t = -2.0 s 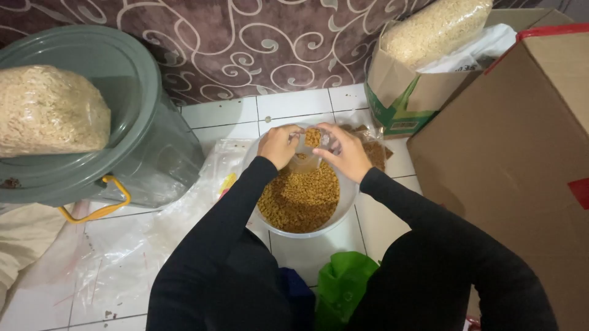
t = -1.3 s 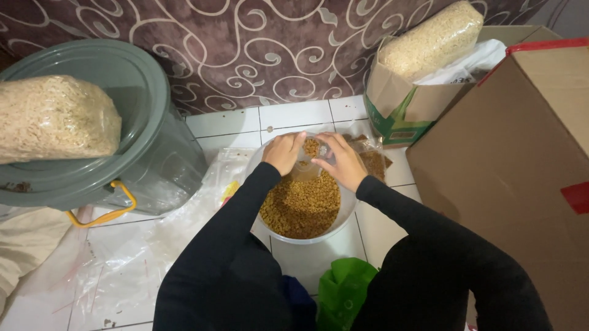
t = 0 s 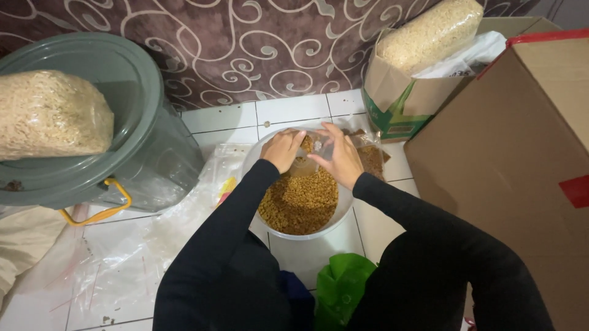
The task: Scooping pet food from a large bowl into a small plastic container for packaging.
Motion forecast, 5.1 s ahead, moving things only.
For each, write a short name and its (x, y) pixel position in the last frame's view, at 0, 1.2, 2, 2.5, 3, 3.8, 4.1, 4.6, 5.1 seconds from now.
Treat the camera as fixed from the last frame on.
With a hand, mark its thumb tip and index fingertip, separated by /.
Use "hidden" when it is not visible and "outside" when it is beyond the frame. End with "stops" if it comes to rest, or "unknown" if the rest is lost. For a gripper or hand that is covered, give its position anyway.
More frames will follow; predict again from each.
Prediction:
left hand: (302, 131)/(304, 138) (304, 130)/(304, 137) (305, 132)/(302, 136) (302, 130)/(303, 140) (295, 137)/(300, 138) (286, 141)/(277, 155) stops
right hand: (309, 155)/(324, 123) (310, 155)/(314, 128) (307, 156)/(311, 132) (309, 155)/(311, 130) (311, 155)/(314, 131) (309, 157)/(312, 135) (309, 156)/(312, 134) (310, 161)/(311, 138) (312, 164)/(309, 142)

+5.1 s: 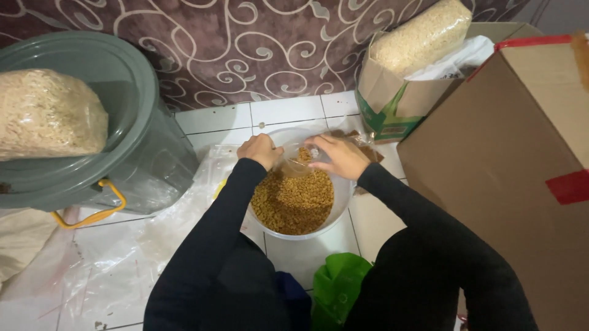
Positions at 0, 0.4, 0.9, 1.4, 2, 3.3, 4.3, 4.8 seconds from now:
small clear plastic scoop cup: (308, 154) (322, 140) (318, 145) (310, 158) (314, 162) (321, 138) (317, 138) (320, 134)
left hand: (280, 147)/(273, 160) (284, 146)/(278, 153) (289, 153)/(284, 157) (293, 156)/(284, 163) (297, 150)/(291, 159) (293, 142)/(284, 154) (296, 144)/(287, 151) (296, 147)/(288, 152)
right hand: (309, 166)/(306, 143) (318, 155)/(322, 128) (316, 159)/(319, 136) (309, 171)/(309, 146) (312, 175)/(313, 152) (320, 151)/(332, 112) (316, 150)/(316, 126) (317, 146)/(323, 114)

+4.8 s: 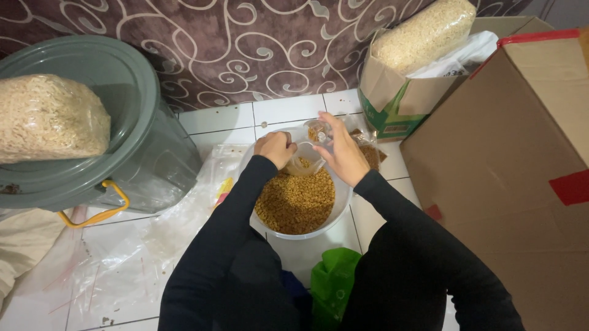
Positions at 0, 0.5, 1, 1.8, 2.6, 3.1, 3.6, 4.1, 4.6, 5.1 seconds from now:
right hand: (316, 146)/(321, 114) (313, 150)/(311, 126) (316, 150)/(313, 125) (317, 144)/(315, 119) (318, 146)/(315, 121) (316, 147)/(325, 111) (315, 146)/(309, 122) (314, 138)/(311, 118) (309, 140)/(320, 110) (317, 147)/(324, 113)

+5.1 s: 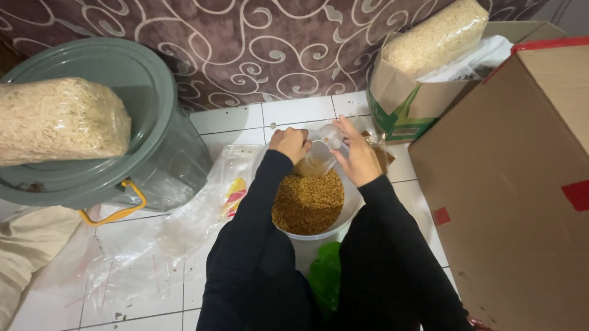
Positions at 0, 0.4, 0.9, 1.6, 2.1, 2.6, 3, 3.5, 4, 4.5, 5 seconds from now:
small clear plastic scoop cup: (332, 136) (333, 142) (330, 144) (329, 177) (327, 180) (326, 181) (326, 181) (323, 181) (316, 171) (315, 172) (314, 177)
small clear zip pouch: (316, 160) (315, 161) (313, 163) (308, 178) (308, 179) (308, 179) (306, 181) (306, 181) (296, 178) (301, 176) (299, 181)
left hand: (309, 144)/(304, 145) (308, 146)/(302, 148) (305, 147)/(297, 151) (298, 166)/(290, 171) (298, 170)/(288, 174) (298, 173)/(288, 178) (296, 172)/(287, 181) (296, 172)/(287, 181) (282, 179)/(277, 185) (286, 177)/(297, 161) (286, 177)/(291, 175)
right hand: (332, 149)/(341, 116) (334, 155)/(330, 132) (325, 155)/(339, 134) (322, 187)/(338, 170) (323, 189)/(336, 174) (320, 193)/(336, 175) (320, 192)/(336, 176) (319, 192)/(335, 175) (312, 181)/(326, 163) (309, 183)/(324, 165) (309, 189)/(322, 171)

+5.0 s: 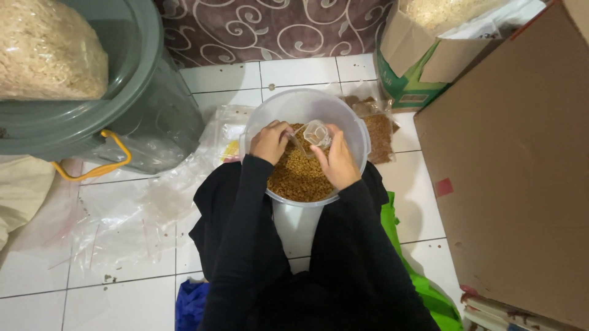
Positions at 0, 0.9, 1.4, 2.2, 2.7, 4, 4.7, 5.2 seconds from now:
small clear plastic scoop cup: (317, 134) (325, 129) (323, 130) (317, 136) (313, 139) (322, 180) (334, 157) (301, 196)
small clear zip pouch: (299, 141) (306, 135) (305, 137) (303, 148) (300, 149) (307, 182) (310, 167) (313, 167)
large translucent bowl of pet food: (306, 147) (306, 147) (306, 147) (306, 147) (303, 153) (313, 185) (312, 186) (317, 186)
left hand: (286, 135)/(291, 133) (282, 135)/(282, 135) (290, 134)/(292, 128) (292, 143)/(291, 138) (291, 145)/(290, 144) (296, 181)/(292, 183) (293, 163)/(290, 164) (296, 164)/(290, 164)
right hand: (311, 147)/(326, 128) (324, 139)/(323, 122) (318, 141)/(334, 121) (311, 148)/(325, 128) (310, 152)/(321, 130) (320, 194)/(336, 174) (329, 173)/(343, 145) (308, 212)/(297, 193)

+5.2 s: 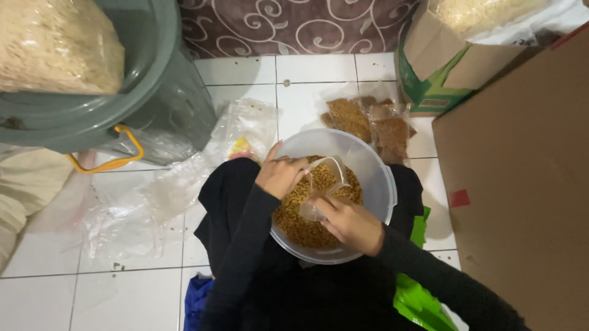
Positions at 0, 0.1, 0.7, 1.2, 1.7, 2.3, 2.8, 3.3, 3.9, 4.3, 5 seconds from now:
small clear plastic scoop cup: (314, 208) (308, 197) hidden hidden hidden hidden hidden hidden (314, 240) (323, 215) (345, 152)
small clear zip pouch: (327, 176) (325, 171) (328, 173) (327, 174) (327, 164) stops
left hand: (309, 171)/(303, 170) (305, 168)/(300, 168) (303, 168)/(304, 165) (303, 169)/(302, 170) (304, 167)/(304, 167) (306, 165)/(304, 159) (305, 163)/(302, 163) (306, 164)/(304, 157) (306, 163)/(304, 157) (306, 162)/(303, 154) (304, 167)/(303, 159)
right hand: (320, 225)/(310, 205) (310, 209)/(310, 197) (313, 243)/(310, 232) (309, 241)/(294, 228) (311, 245)/(299, 225) (304, 199)/(293, 187) (290, 215)/(295, 215) (333, 241)/(308, 235) (326, 239)/(292, 230) (335, 221)/(310, 201) (344, 170)/(353, 140)

